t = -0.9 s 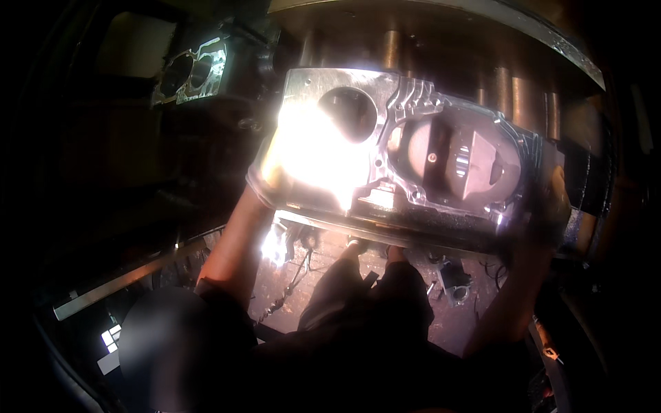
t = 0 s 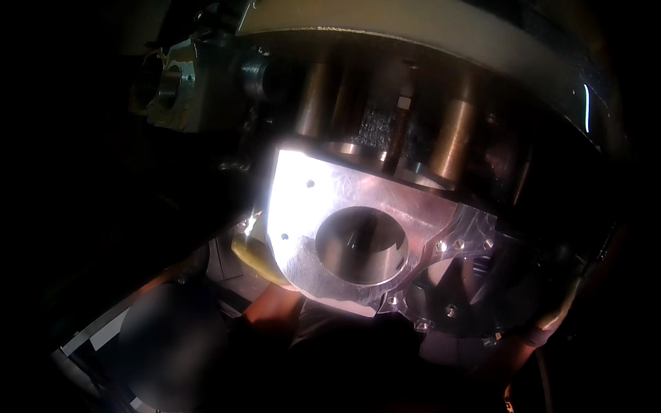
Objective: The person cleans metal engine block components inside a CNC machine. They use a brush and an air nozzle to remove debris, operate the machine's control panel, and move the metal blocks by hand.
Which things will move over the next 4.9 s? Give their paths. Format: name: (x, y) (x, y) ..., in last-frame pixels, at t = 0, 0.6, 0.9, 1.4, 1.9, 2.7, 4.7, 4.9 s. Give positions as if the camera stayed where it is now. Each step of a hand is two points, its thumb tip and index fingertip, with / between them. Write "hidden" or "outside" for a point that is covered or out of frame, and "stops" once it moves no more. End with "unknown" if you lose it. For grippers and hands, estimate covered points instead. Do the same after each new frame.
machined aluminium engine block: (403, 248) (407, 254) (407, 253) (401, 256) (396, 253) (429, 241) stops
small dark metal spacer: hidden hidden hidden hidden hidden hidden (453, 340) (476, 347)
left hand: (303, 201)/(286, 176) (302, 197)/(289, 173) (298, 198)/(287, 173) (293, 193)/(284, 169) (281, 213)/(274, 186) (261, 220)/(276, 205) (432, 349)/(433, 343) (454, 351)/(462, 349)
right hand: (561, 305)/(575, 269) (552, 308)/(579, 284) (553, 294)/(576, 275) (553, 295)/(572, 277) (554, 275)/(563, 253) (549, 295)/(549, 275) (439, 350)/(467, 317) (463, 364)/(499, 329)

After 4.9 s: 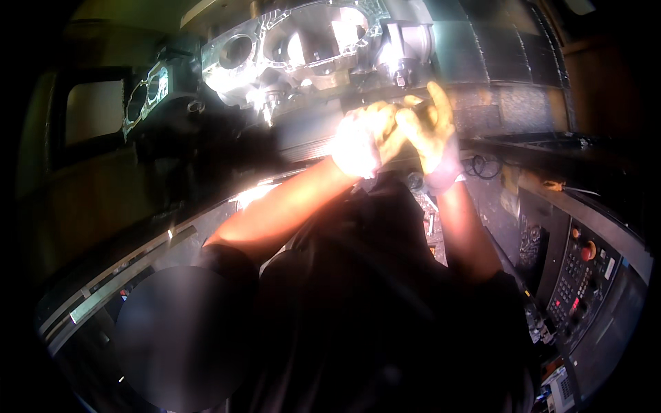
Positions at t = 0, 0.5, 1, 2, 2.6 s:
small dark metal spacer: (411, 107) (436, 81) (417, 70) hidden hidden
left hand: (401, 131)/(397, 115) (383, 57)/(396, 43) (388, 55)/(401, 39) (394, 75)/(406, 67) (330, 137)/(315, 131)
right hand: (403, 117)/(425, 90) (411, 76)/(446, 61) (387, 73)/(432, 53) (404, 75)/(408, 79) (427, 160)/(423, 163)

